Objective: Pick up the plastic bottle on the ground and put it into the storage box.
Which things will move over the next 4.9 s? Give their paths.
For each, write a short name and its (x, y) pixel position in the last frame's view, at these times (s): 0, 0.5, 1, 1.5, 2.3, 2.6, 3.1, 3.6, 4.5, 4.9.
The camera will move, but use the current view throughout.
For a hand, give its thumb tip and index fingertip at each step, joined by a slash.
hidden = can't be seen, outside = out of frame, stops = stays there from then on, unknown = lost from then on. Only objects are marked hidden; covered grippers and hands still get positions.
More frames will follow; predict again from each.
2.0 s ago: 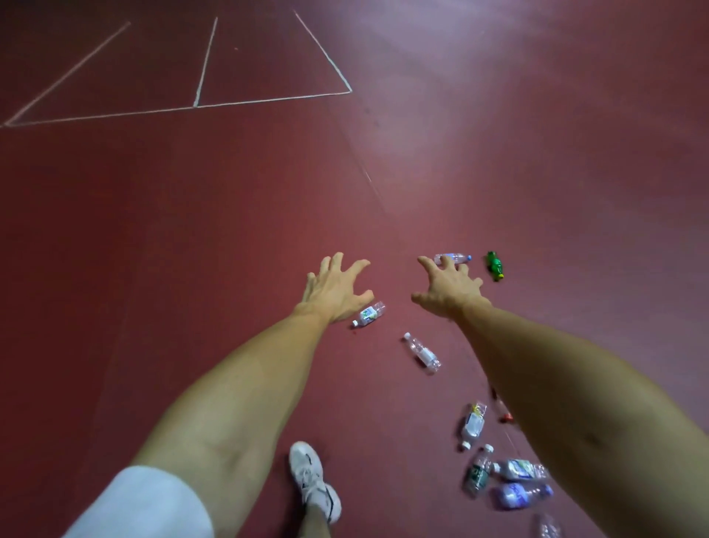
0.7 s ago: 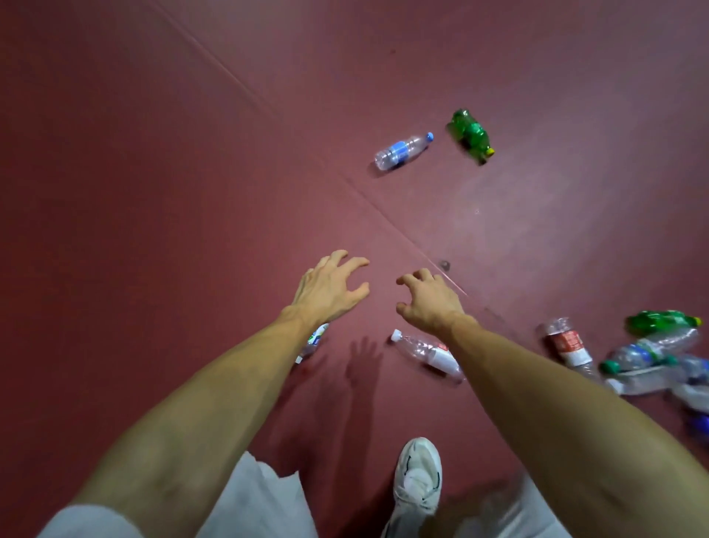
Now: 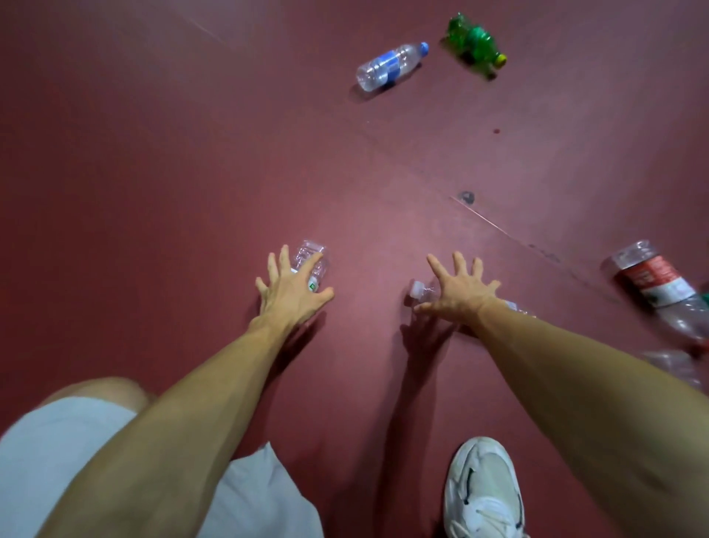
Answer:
clear white-capped bottle with blue and green label: (302, 280) (320, 298) (327, 301) (327, 303) (332, 300) (324, 289) hidden hidden hidden hidden
clear white-capped bottle with red and white label: (476, 306) (475, 307) (430, 309) (418, 311) (407, 305) (415, 286) hidden hidden hidden hidden
left hand: (331, 289)/(318, 251) (335, 304)/(330, 260) (346, 308)/(339, 261) (347, 308)/(340, 263) (356, 311)/(349, 267) (343, 305)/(343, 259) unknown
right hand: (414, 308)/(429, 253) (428, 323)/(426, 267) (404, 303)/(406, 265) (406, 313)/(395, 268) (398, 327)/(382, 275) (402, 303)/(390, 252) unknown

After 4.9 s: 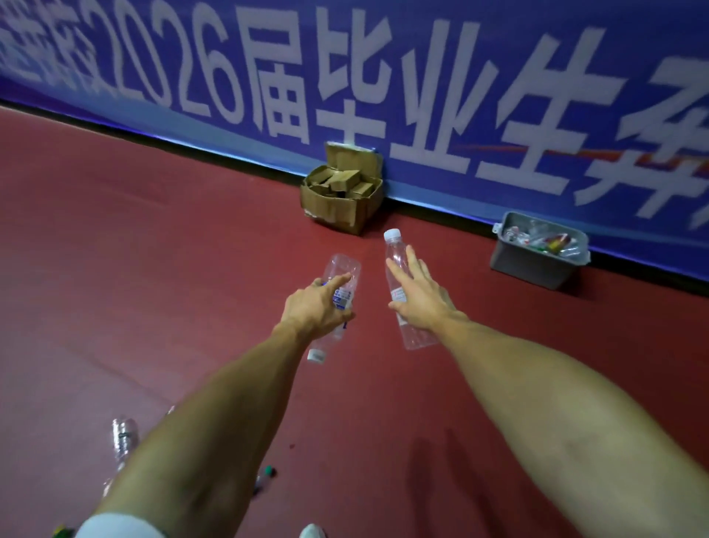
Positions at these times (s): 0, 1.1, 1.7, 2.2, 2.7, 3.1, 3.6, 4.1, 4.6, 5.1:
clear white-capped bottle with blue and green label: (335, 305) (534, 155) (575, 126) (609, 113) (606, 109) (591, 137) (547, 206) (556, 179) (556, 179) hidden
clear white-capped bottle with red and white label: (408, 291) (568, 187) (603, 156) (633, 132) (623, 136) (602, 161) (560, 221) (569, 191) (569, 191) hidden
left hand: (356, 311)/(351, 271) (531, 187)/(538, 170) (571, 156)/(578, 146) (599, 141)/(602, 131) (597, 138)/(602, 130) (583, 160)/(585, 153) (543, 219)/(543, 213) (561, 194)/(558, 189) (612, 130)/(614, 125) (667, 140)/(681, 135)
right hand: (394, 303)/(391, 255) (552, 204)/(560, 179) (589, 171)/(601, 153) (616, 147)/(625, 131) (609, 150)/(619, 137) (591, 169)/(602, 161) (551, 226)/(558, 218) (573, 198)/(581, 193) (624, 138)/(639, 135) (676, 150)/(704, 150)

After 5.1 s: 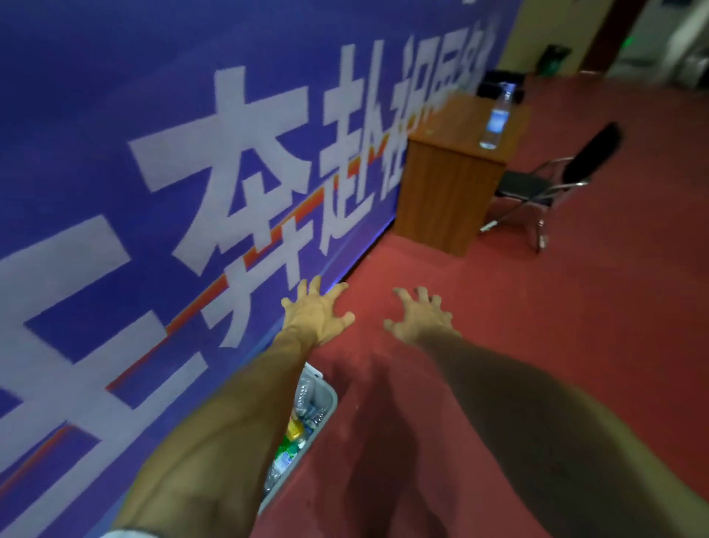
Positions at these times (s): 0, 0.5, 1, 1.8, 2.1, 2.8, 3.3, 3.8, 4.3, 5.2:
left hand: (352, 315)/(344, 282) (626, 382)/(624, 344) outside unknown
right hand: (382, 321)/(395, 287) (675, 410)/(695, 378) outside unknown

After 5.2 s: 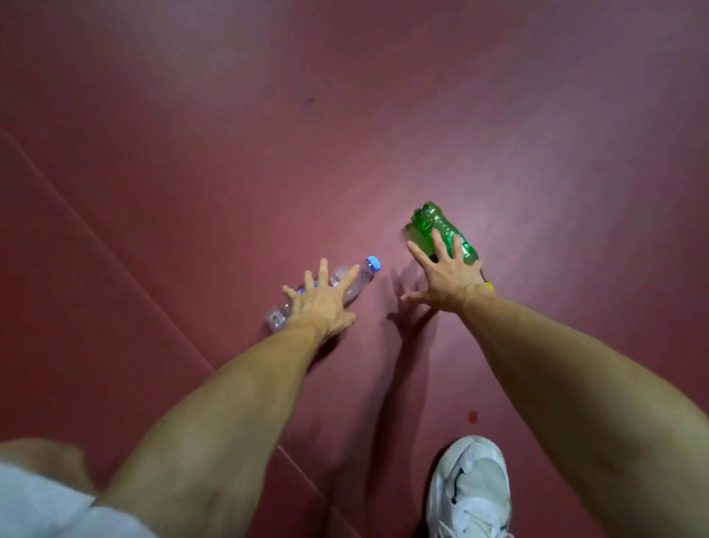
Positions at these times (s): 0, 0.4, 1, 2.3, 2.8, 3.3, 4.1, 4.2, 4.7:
clear bottle with blue cap and blue label: (321, 295) (344, 275) (343, 277) (365, 246) hidden hidden hidden hidden hidden
green bottle with yellow cap: (448, 241) (448, 241) (433, 249) (447, 188) hidden hidden hidden hidden hidden
left hand: (347, 316)/(353, 264) (348, 283)/(356, 244) (350, 283)/(353, 243) (378, 251)/(379, 202) unknown
right hand: (400, 295)/(410, 238) (408, 282)/(428, 230) (422, 258)/(422, 228) (438, 214)/(441, 156) unknown

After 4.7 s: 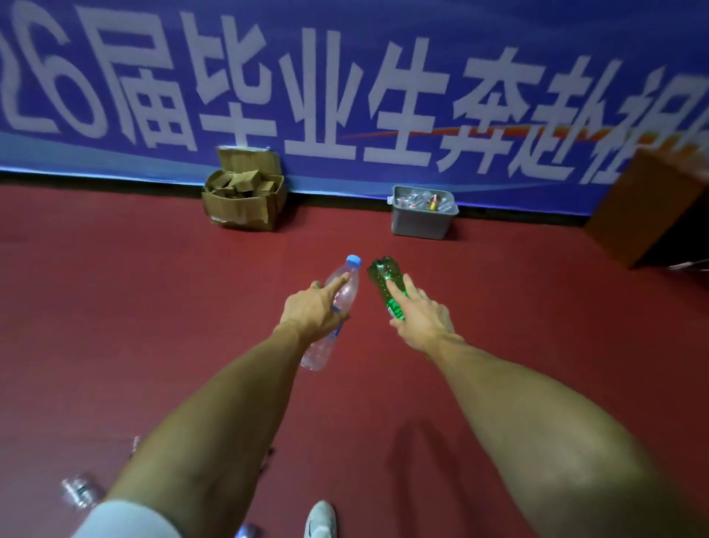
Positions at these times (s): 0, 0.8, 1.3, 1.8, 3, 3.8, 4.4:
clear bottle with blue cap and blue label: (331, 312) (424, 166) (429, 133) (448, 119) (442, 135) (429, 190) (440, 145)
green bottle with yellow cap: (397, 301) (461, 170) (457, 135) (470, 122) (455, 138) (445, 190) (453, 145)
left hand: (349, 309)/(346, 270) (432, 174)/(435, 155) (434, 140)/(434, 128) (451, 126)/(453, 115) (445, 141)/(443, 134) (432, 194)/(429, 187) (437, 137)/(431, 134)
right hand: (392, 317)/(388, 275) (455, 183)/(459, 162) (451, 148)/(454, 131) (465, 131)/(467, 119) (451, 144)/(453, 138) (442, 193)/(446, 188) (446, 140)/(445, 137)

